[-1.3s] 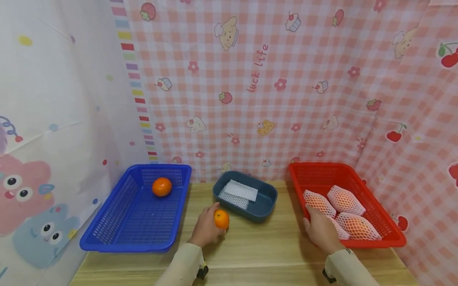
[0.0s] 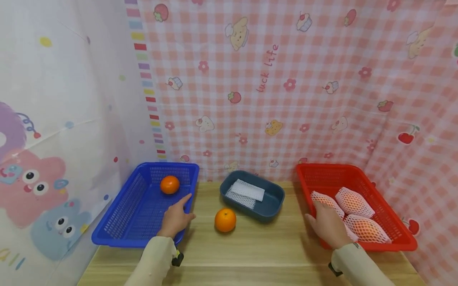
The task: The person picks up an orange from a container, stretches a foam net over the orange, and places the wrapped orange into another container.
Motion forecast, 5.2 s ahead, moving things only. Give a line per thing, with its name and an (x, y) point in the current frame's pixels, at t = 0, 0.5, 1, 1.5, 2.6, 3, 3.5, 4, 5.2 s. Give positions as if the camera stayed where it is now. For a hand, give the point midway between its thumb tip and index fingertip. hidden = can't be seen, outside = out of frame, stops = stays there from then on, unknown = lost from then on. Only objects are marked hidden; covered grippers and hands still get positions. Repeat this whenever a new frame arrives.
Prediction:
white foam net: (248, 190) (248, 190) (248, 190) (247, 191) (262, 180) (252, 198) (242, 210) (236, 221) (245, 223)
left hand: (193, 201) (193, 201) (193, 202) (194, 202) (193, 202) (203, 197) (229, 200) (229, 205) (237, 217)
right hand: (303, 205) (265, 185) (255, 190) (254, 195) (266, 190) (262, 206) (253, 217) (244, 215) (244, 214)

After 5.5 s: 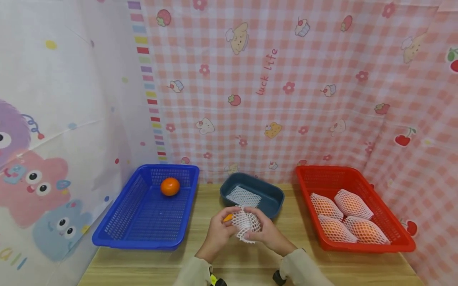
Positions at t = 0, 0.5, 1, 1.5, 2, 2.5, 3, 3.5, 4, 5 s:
orange: (228, 219) (228, 219) (227, 219) (219, 210) (238, 214) (237, 216) (234, 218) stops
white foam net: (247, 224) (247, 226) (247, 228) (246, 228) (244, 233) (248, 217) (243, 212) (234, 211) (233, 210) (232, 216)
left hand: (238, 216) (227, 207) (227, 215) (219, 205) (235, 209) (235, 212) (232, 210) (229, 210) stops

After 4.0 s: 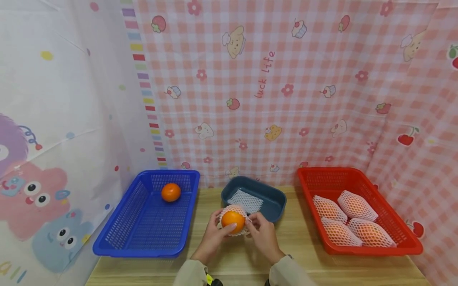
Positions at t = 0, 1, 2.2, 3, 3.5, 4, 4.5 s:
orange: (233, 221) (231, 222) (248, 229) (273, 207) (314, 198) (338, 204) (347, 208)
white foam net: (235, 214) (234, 221) (249, 229) (275, 206) (316, 198) (338, 204) (348, 208)
left hand: (228, 212) (228, 213) (207, 205) (194, 210) (194, 210) unknown
right hand: (244, 218) (241, 219) (245, 226) (270, 204) (309, 197) (330, 201) (337, 205)

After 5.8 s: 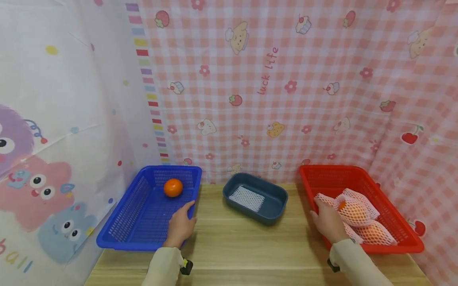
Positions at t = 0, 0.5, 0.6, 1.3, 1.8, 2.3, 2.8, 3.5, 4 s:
orange: (173, 188) (173, 188) (173, 188) (173, 188) (189, 195) (191, 193) (192, 186) (230, 195) (236, 215)
left hand: (196, 206) (193, 209) (193, 211) (192, 222) (185, 188) (191, 192) (193, 184) (230, 192) (236, 212)

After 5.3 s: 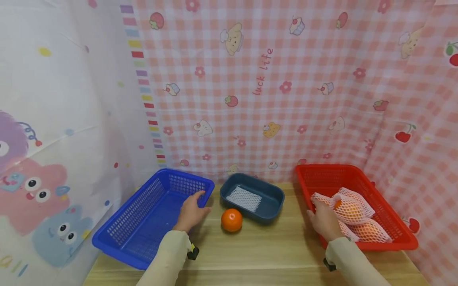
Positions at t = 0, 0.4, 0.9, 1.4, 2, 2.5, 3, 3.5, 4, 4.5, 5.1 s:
white foam net: (244, 199) (244, 199) (244, 199) (242, 199) (248, 202) (244, 198) (238, 215) (240, 219) (243, 226) (245, 223) (247, 224)
right hand: (304, 203) (298, 197) (255, 195) (249, 203) (254, 206) (250, 207) (249, 222) (250, 224) (244, 207) (247, 217) (244, 218)

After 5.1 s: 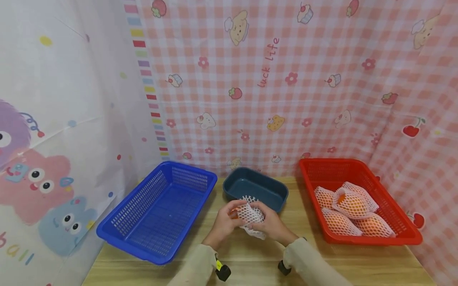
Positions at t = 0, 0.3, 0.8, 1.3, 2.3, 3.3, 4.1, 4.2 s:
orange: (233, 214) (233, 213) (237, 210) (231, 201) (245, 217) (244, 214) (239, 213) (238, 213)
white foam net: (250, 218) (254, 219) (257, 221) (256, 222) (256, 213) (253, 209) (244, 208) (244, 208)
left hand: (243, 208) (234, 201) (238, 207) (229, 197) (242, 210) (240, 207) (234, 203) (234, 203)
right hand: (247, 212) (250, 215) (253, 217) (252, 218) (253, 208) (254, 207) (247, 214) (246, 215)

